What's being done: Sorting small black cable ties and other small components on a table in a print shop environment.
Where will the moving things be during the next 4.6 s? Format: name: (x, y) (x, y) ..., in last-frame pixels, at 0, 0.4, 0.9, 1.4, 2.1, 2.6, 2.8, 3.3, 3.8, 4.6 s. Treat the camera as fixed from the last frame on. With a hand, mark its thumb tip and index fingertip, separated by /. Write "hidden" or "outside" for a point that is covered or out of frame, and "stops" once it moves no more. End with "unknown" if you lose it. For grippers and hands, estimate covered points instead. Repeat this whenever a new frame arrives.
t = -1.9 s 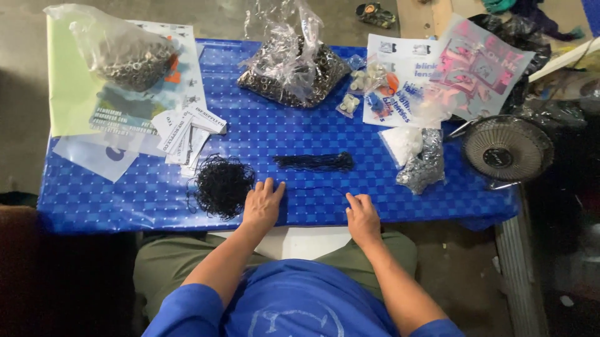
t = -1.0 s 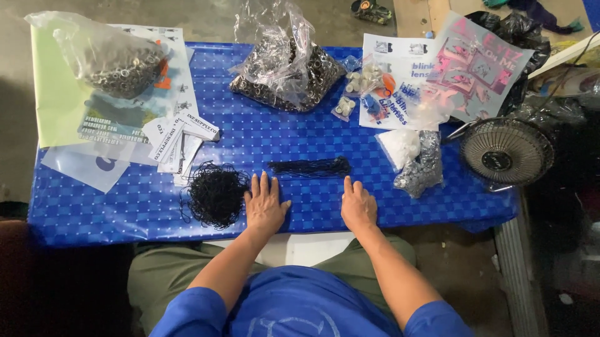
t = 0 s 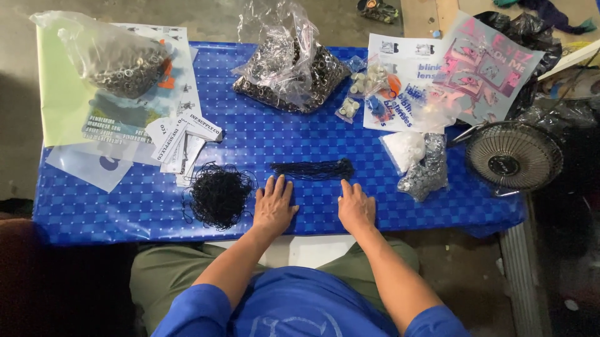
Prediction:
tangled clump of black ties: (220, 196) (220, 196) (220, 196) (220, 196) (220, 196) (220, 196) (220, 196) (216, 198) (208, 203) (199, 207)
left hand: (297, 208)/(290, 184) (305, 215)/(304, 191) (307, 209)/(302, 184) (306, 207)/(301, 182) (294, 227)/(290, 202) (252, 212)/(247, 199) (229, 211)/(212, 194) (203, 207)/(213, 213) (215, 207)/(222, 207) (230, 213)/(203, 191)
right hand: (341, 196)/(344, 183) (338, 196)/(338, 180) (335, 197)/(338, 181) (337, 200)/(343, 182) (335, 213)/(338, 198) (328, 217)/(336, 197) (328, 217)/(335, 197) (327, 217)/(334, 197) (255, 213)/(252, 198) (244, 205)/(241, 202)

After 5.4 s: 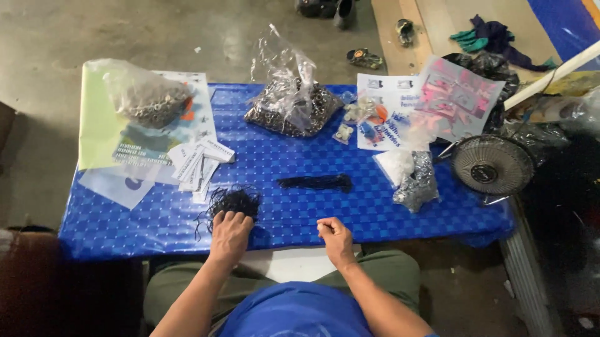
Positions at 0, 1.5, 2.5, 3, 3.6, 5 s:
tangled clump of black ties: (233, 206) (233, 212) (230, 211) (232, 215) stops
single thin black tie: (286, 220) (277, 204) (263, 197) (273, 202) (274, 197) (257, 193)
left hand: (249, 225)/(248, 228) (228, 198)/(224, 198) (214, 192)/(218, 188) (227, 199)/(230, 193) (224, 200)/(228, 191) (220, 193)/(225, 183)
right hand: (321, 226)/(318, 224) (313, 206)/(310, 205) (302, 205)/(298, 203) (313, 206)/(311, 202) (320, 201)/(318, 196) (294, 196)/(291, 193)

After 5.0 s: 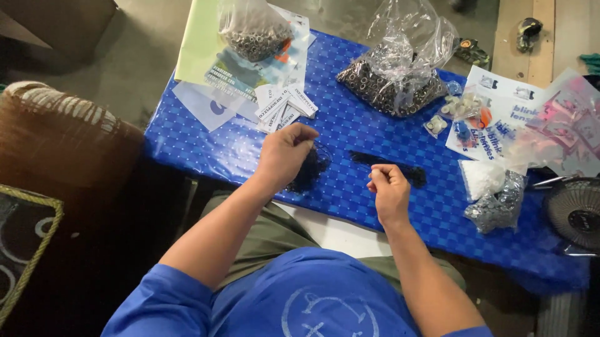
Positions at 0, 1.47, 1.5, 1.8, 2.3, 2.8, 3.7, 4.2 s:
single thin black tie: (341, 157) (320, 185) (320, 185) (321, 187) (321, 186) (322, 182) (321, 178) (320, 177)
left hand: (309, 144)/(317, 136) (319, 192)/(321, 182) (318, 192)/(320, 184) (317, 195)/(317, 189) (323, 189)/(321, 184) (311, 184)/(316, 187) (303, 177)/(309, 178) (300, 174)/(305, 175)
right hand: (375, 172)/(372, 169) (326, 180)/(320, 179) (326, 182)/(321, 180) (329, 186)/(325, 184) (327, 188)/(323, 185) (335, 185)/(332, 180) (338, 177)/(336, 173) (342, 175)/(338, 171)

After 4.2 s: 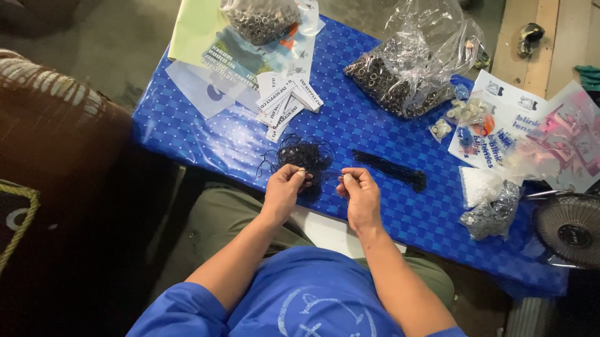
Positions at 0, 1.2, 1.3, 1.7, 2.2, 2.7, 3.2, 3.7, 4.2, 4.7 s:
left hand: (304, 173)/(309, 174) (299, 173)/(303, 173) (298, 169)/(302, 169) (303, 173)/(302, 154) (323, 181)/(324, 176) (316, 180)/(318, 177) (310, 177)/(310, 178) (307, 171)/(308, 174) (311, 160)/(313, 161) (305, 165)/(302, 156)
right hand: (347, 176)/(343, 172) (343, 180)/(341, 176) (341, 179)/(340, 175) (338, 182)/(337, 178) (335, 178)/(333, 174) (341, 178)/(339, 174) (342, 178)/(340, 175) (342, 179)/(343, 177) (348, 178)/(348, 173) (330, 204)/(329, 197)

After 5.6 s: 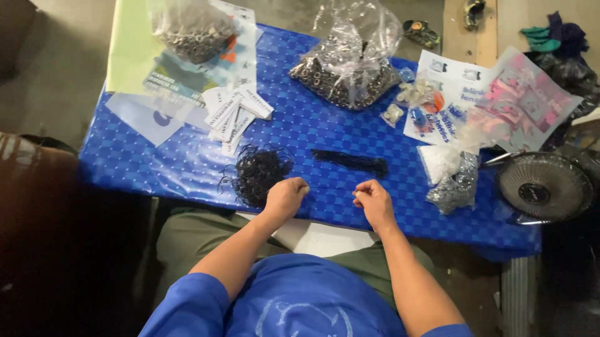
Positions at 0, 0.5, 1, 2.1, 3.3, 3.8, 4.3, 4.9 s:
single thin black tie: (331, 189) (339, 195) (339, 194) (346, 174) hidden hidden hidden hidden
left hand: (306, 191)/(307, 187) (307, 192)/(305, 186) (312, 209)/(309, 187) (333, 196)/(316, 171) (312, 193)/(312, 172) (272, 208)/(260, 178) (269, 183)/(269, 169) (256, 174)/(247, 160)
right hand: (359, 195)/(359, 190) (374, 201)/(374, 198) (367, 215)/(370, 200) (370, 200)/(382, 186) (367, 202)/(383, 182) (307, 211)/(307, 192) (278, 185)/(279, 171) (291, 164)/(283, 162)

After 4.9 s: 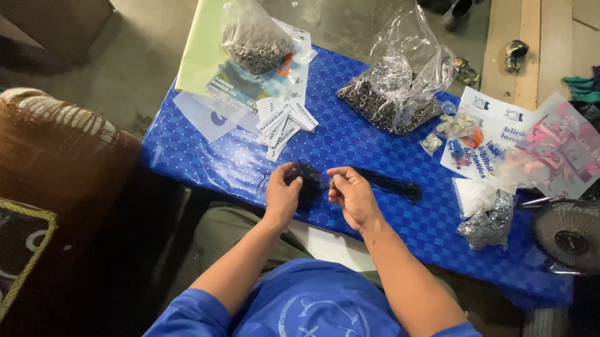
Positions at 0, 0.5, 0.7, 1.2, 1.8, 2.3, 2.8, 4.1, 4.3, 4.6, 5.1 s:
single thin black tie: (320, 179) (323, 173) (326, 169) (318, 172) (342, 156) (361, 205) (367, 216) (378, 204) (378, 199) (380, 195) (381, 192)
left hand: (300, 180)/(292, 166) (317, 180)/(321, 174) (310, 170)/(315, 165) (312, 183)/(305, 154) (306, 167)/(310, 165) (326, 201)/(324, 203) (336, 206)/(333, 205) (357, 218)/(348, 192) (359, 214)/(349, 188) (361, 212)/(351, 185) (360, 209)/(352, 182)
right hand: (335, 176)/(328, 173) (331, 167)/(330, 161) (344, 160)/(342, 158) (331, 169)/(327, 164) (373, 152)/(371, 147) (394, 212)/(394, 210) (399, 230)/(399, 228) (400, 231)/(409, 219) (401, 227)/(412, 215) (403, 224)/(413, 211) (403, 222)/(415, 208)

